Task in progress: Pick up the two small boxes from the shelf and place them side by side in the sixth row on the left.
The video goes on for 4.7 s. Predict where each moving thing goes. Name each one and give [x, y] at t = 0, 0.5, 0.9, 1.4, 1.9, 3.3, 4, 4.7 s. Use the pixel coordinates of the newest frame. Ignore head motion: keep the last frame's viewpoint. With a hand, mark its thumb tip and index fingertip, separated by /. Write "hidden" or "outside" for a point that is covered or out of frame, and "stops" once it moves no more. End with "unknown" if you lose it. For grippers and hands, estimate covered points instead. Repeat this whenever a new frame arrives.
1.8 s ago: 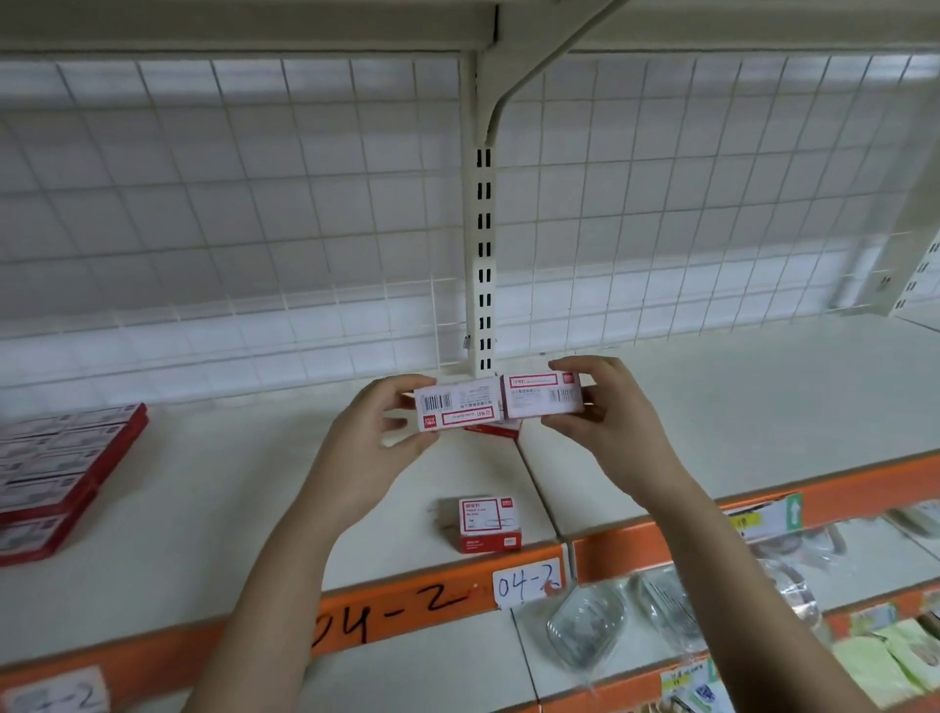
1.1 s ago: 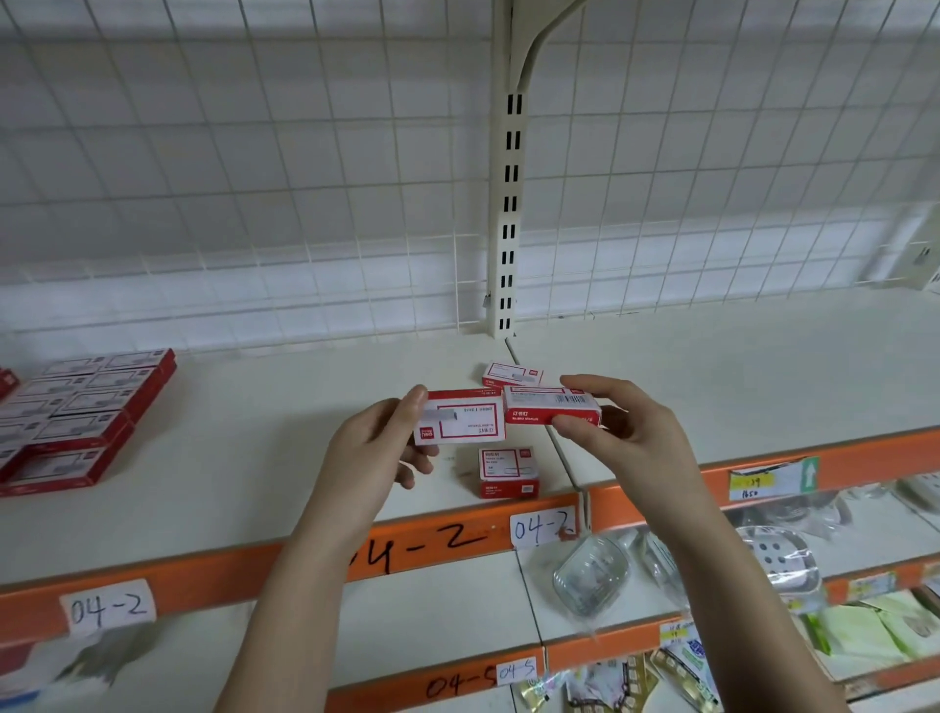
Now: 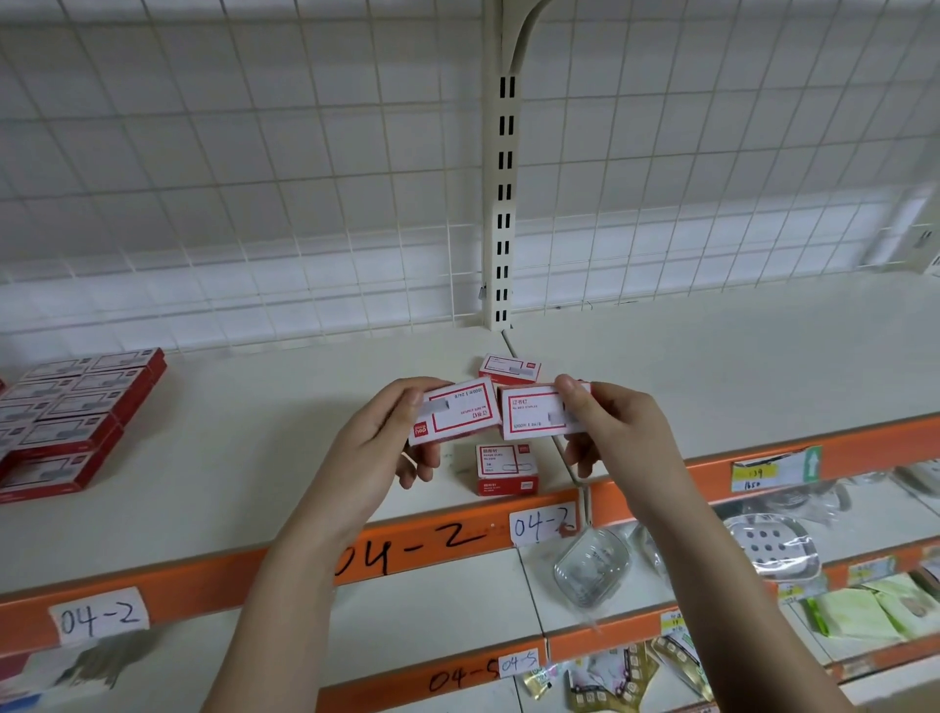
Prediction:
red and white staple box: [454, 412] [445, 407] [446, 400] [454, 420] [258, 464] outside [33, 357] [59, 361]
red and white staple box: [543, 410] [542, 410] [544, 406] [547, 414] [364, 436] [46, 463] stops
left hand: [419, 390]/[455, 389] [445, 414]/[443, 395] [449, 407]/[459, 384] [488, 458]/[475, 399] [269, 498]/[250, 446] outside [26, 370]/[36, 345] [71, 360]/[78, 325]
right hand: [556, 375]/[550, 416] [562, 386]/[539, 417] [569, 394]/[534, 392] [560, 412]/[548, 392] [365, 469]/[364, 420] [37, 478]/[61, 425] [59, 391]/[86, 376] [140, 371]/[154, 354]

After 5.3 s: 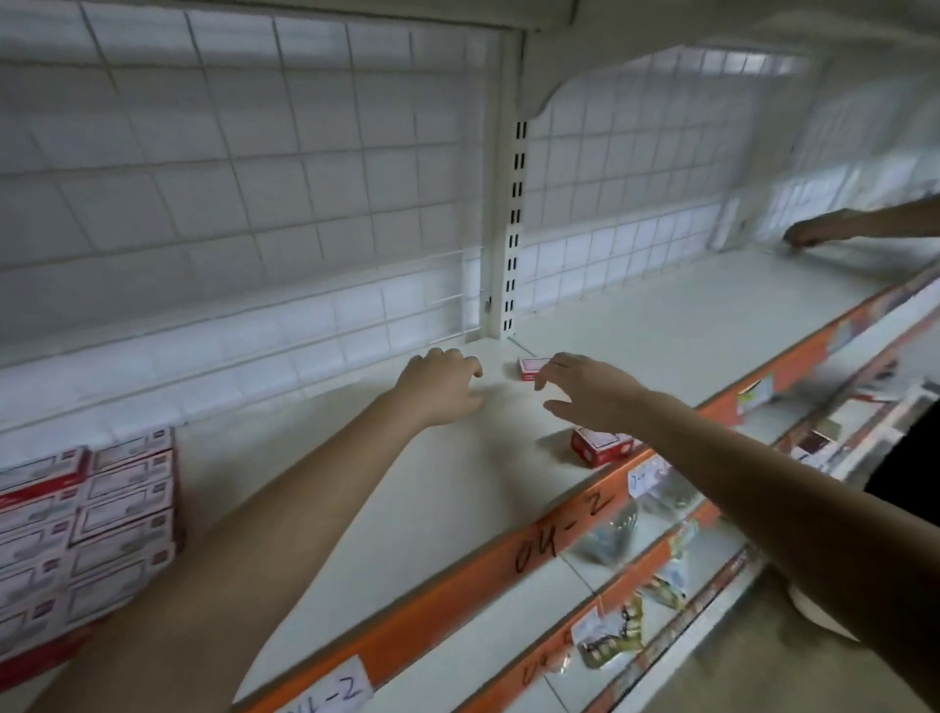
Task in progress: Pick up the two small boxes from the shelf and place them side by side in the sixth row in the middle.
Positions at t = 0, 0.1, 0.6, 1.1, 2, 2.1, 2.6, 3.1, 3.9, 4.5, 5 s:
red and white staple box: [533, 368] [533, 368] [548, 368] [552, 359] [585, 395] [566, 400] [275, 450] [95, 434] [90, 452] outside outside
squarish red and white box: [601, 444] [601, 444] [599, 440] [596, 419] [607, 394] [583, 397] [370, 425] [229, 452] [216, 483] outside outside
left hand: [483, 391]/[479, 365] [518, 387]/[508, 362] [542, 376]/[523, 355] [545, 376]/[526, 349] [550, 428]/[541, 387] [529, 437]/[517, 394] [244, 490]/[222, 442] [111, 443]/[96, 411] [120, 455]/[110, 429] outside outside
right hand: [543, 399]/[535, 383] [577, 399]/[566, 383] [616, 443]/[593, 416] [620, 431]/[602, 396] [624, 410]/[631, 368] [602, 415]/[599, 372] [385, 444]/[368, 397] [221, 471]/[215, 425] [198, 502]/[198, 456] outside outside

